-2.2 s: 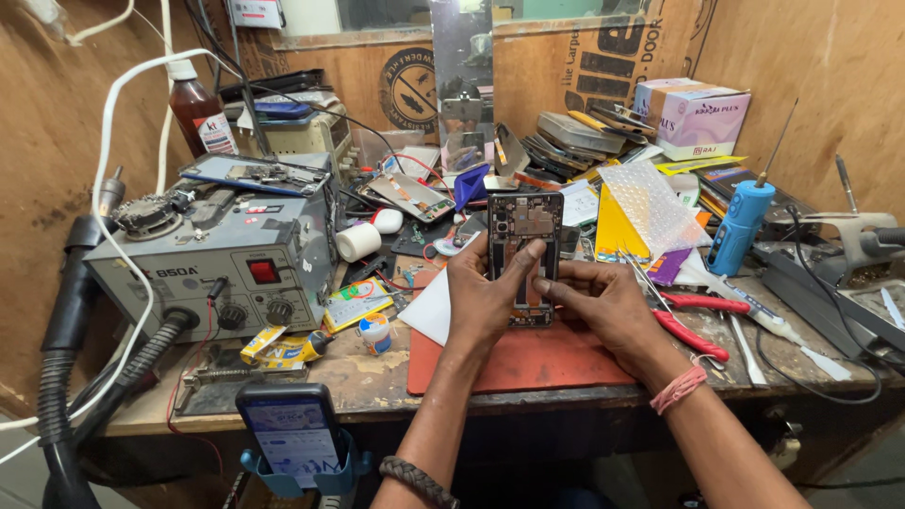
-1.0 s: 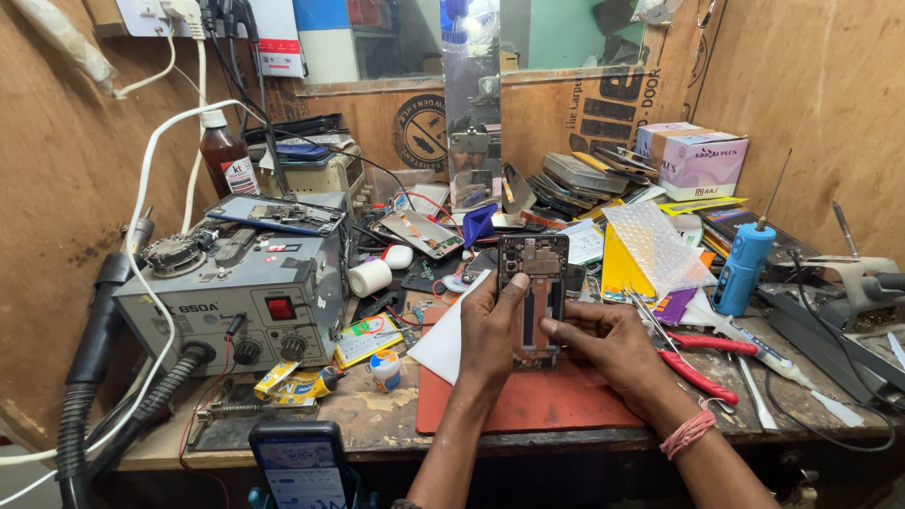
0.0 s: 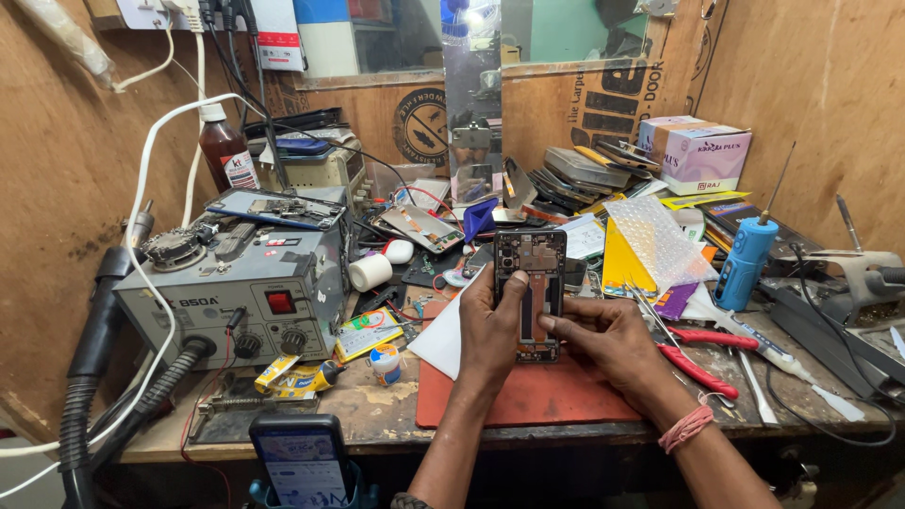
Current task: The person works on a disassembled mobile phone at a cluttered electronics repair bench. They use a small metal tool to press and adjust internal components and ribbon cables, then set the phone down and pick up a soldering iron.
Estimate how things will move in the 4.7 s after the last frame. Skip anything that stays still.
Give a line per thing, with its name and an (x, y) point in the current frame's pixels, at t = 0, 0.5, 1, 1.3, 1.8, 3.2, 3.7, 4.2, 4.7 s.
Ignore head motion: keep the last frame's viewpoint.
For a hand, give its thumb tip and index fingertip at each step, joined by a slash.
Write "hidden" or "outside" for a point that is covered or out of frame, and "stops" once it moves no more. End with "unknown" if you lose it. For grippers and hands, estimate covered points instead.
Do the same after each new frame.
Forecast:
opened phone with orange ribbon cables: (529, 293) (530, 294) (530, 294) (529, 294) (552, 278) (531, 277) (531, 278) (538, 282) (551, 310)
left hand: (521, 273)/(533, 271) (532, 277)/(534, 276) (540, 275)/(538, 280) (545, 280)/(543, 275) (525, 276)/(537, 274) (512, 278)/(506, 255) (501, 274)/(499, 276) (497, 268)/(465, 253) (508, 309)/(481, 286)
right hand: (548, 322)/(540, 316) (549, 323)/(541, 314) (548, 323)/(543, 324) (548, 322)/(543, 328) (567, 304)/(558, 302) (557, 312)/(547, 304) (555, 318)/(546, 307) (581, 297)/(567, 279) (594, 301)/(576, 285)

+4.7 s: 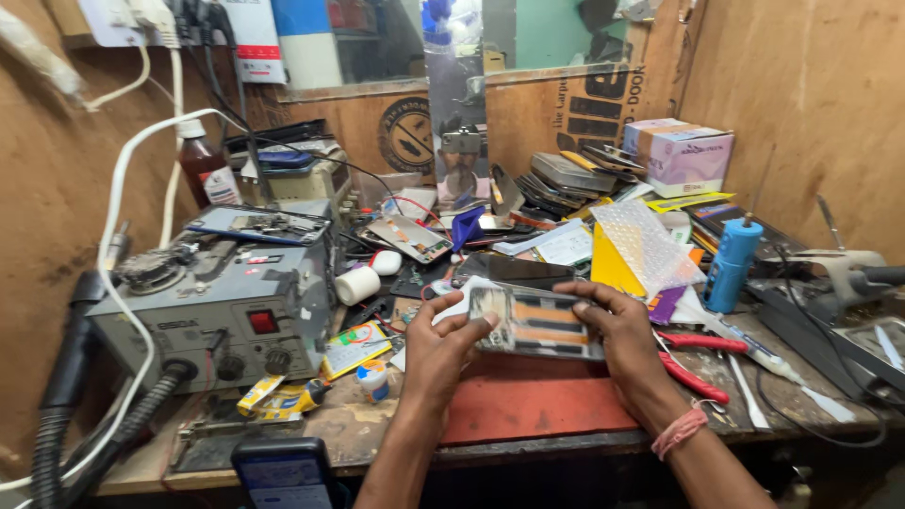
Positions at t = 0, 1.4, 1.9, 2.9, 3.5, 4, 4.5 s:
opened phone with orange ribbon cables: (534, 321) (520, 317) (485, 301) (434, 294) (426, 296) (415, 298) (447, 313)
silver precision screwdriver: hidden hidden (552, 307) hidden (629, 352) stops
black phone screen panel: (520, 270) (520, 270) (520, 270) (479, 259) (485, 249) (487, 260) (499, 267)
left hand: (492, 321)/(465, 298) (513, 323)/(485, 282) (473, 310)/(441, 276) (428, 297)/(384, 285) (417, 298)/(373, 286) (390, 307)/(359, 286) (418, 307)/(403, 288)
right hand: (577, 310)/(559, 295) (547, 320)/(549, 298) (564, 325)/(592, 300) (536, 294)/(517, 256) (527, 271)/(527, 252) (517, 298)/(516, 266) (525, 312)/(515, 301)

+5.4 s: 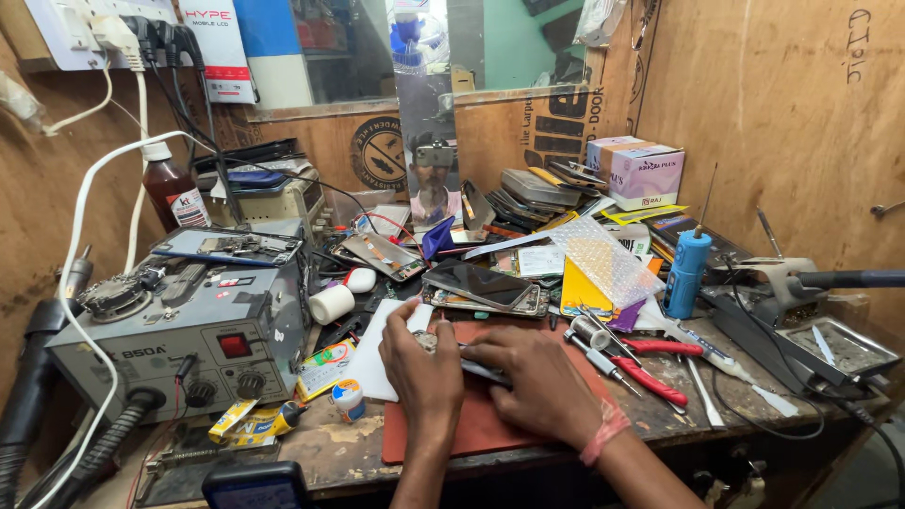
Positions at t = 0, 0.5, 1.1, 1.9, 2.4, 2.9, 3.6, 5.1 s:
opened phone with orange ribbon cables: (464, 359) (486, 369) (491, 369) (487, 369) (475, 365) stops
syringe in clear plastic wrapper: (710, 352) (710, 352) (694, 339) (675, 324) (680, 316) (717, 294) (708, 310) (693, 363)
left hand: (440, 321)/(413, 304) (460, 344)/(455, 331) (465, 342)/(460, 331) (460, 341)/(457, 332) (535, 333)/(531, 322) (669, 309)/(660, 304) (649, 309)/(653, 301) (518, 335)/(517, 336)
right hand: (497, 388)/(466, 356) (531, 356)/(523, 331) (665, 312)/(691, 303) (662, 319)/(677, 323) (673, 323)/(686, 315) (708, 293)/(711, 275) (718, 307)/(712, 289) (521, 355)/(514, 336)

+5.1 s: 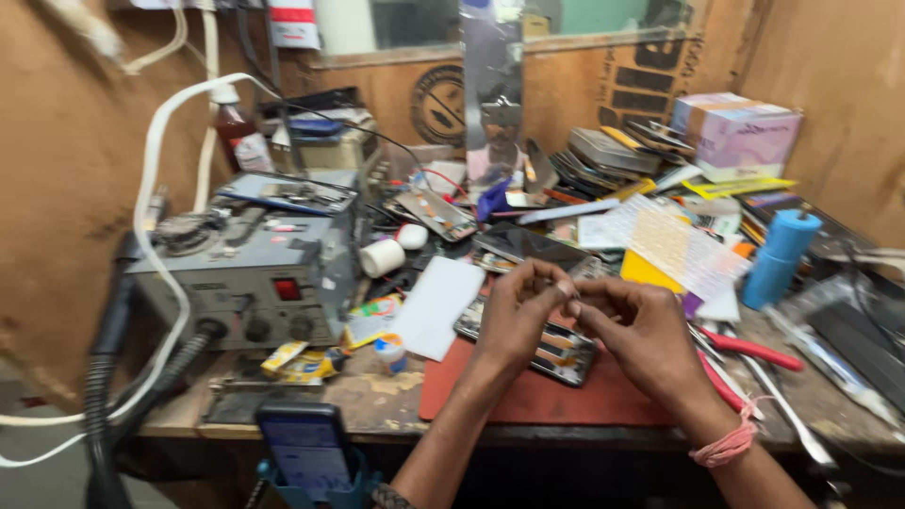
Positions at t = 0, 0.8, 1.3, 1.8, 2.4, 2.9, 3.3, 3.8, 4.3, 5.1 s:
opened phone with orange ribbon cables: (529, 344) (521, 305) (527, 286) (535, 286) (520, 277) stops
small thin metal tool: (570, 293) (549, 294) (558, 263) (562, 250) (535, 250) (539, 253) (537, 255) (537, 258) (536, 258) (537, 265)
left hand: (569, 285)/(566, 287) (524, 272)/(509, 263) (516, 269)/(516, 249) (520, 268)/(527, 246) (506, 261)/(514, 243) stops
right hand: (568, 308)/(562, 288) (554, 303)/(557, 290) (565, 283)/(563, 257) (563, 267)/(570, 246) (542, 267)/(545, 244) (546, 267)/(549, 248) (544, 267)/(547, 248) (546, 271)/(547, 251) (545, 269)/(546, 249) (547, 275)/(544, 258)

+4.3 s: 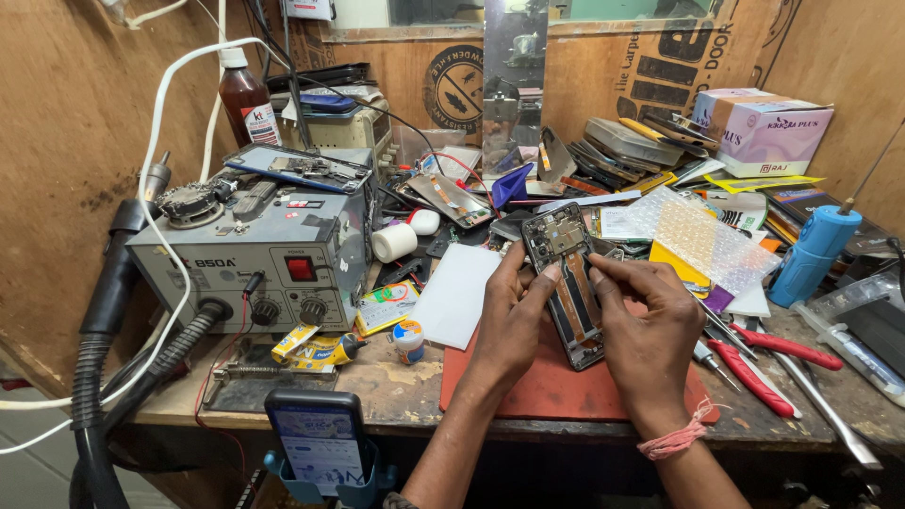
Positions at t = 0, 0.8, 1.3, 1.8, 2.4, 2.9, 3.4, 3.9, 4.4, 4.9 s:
opened phone with orange ribbon cables: (570, 286) (570, 287) (568, 287) (567, 286) (568, 287) (557, 288) stops
small thin metal tool: (587, 262) (587, 270) (585, 273) (584, 272) (583, 276) (575, 277) (570, 279) stops
right hand: (596, 274)/(598, 253) (598, 281)/(595, 262) (595, 285)/(593, 268) (592, 282)/(592, 265) (594, 287)/(589, 270) (586, 288)/(586, 271) (579, 288)/(579, 271) (579, 287)/(579, 270) (580, 293)/(579, 273) (582, 296)/(579, 275)

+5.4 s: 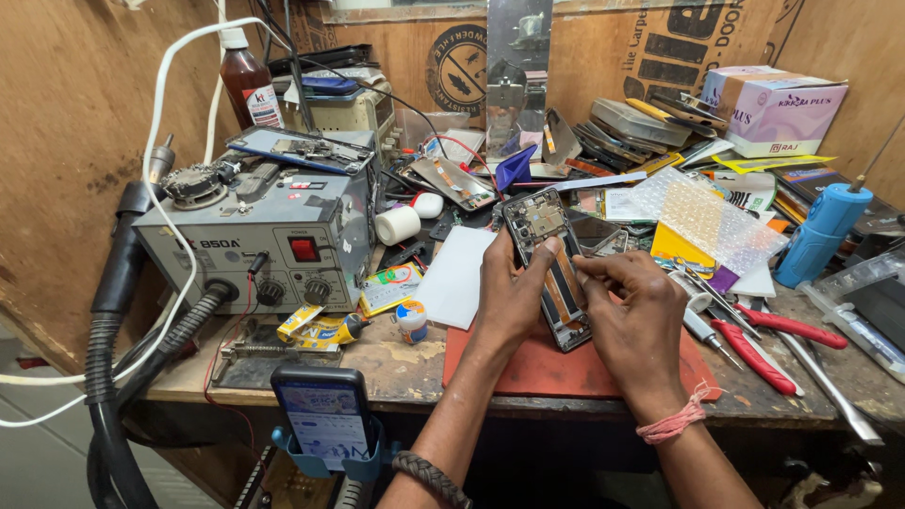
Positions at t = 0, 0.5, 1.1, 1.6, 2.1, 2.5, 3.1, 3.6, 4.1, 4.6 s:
small thin metal tool: (573, 263) (574, 269) (575, 271) (574, 273) (574, 275) (575, 277) (575, 280) stops
right hand: (584, 276)/(581, 255) (586, 280)/(581, 260) (585, 285)/(580, 263) (585, 286)/(579, 266) (585, 287)/(579, 267) (587, 289)/(583, 269) (588, 293)/(583, 272) (589, 294)/(583, 275) stops

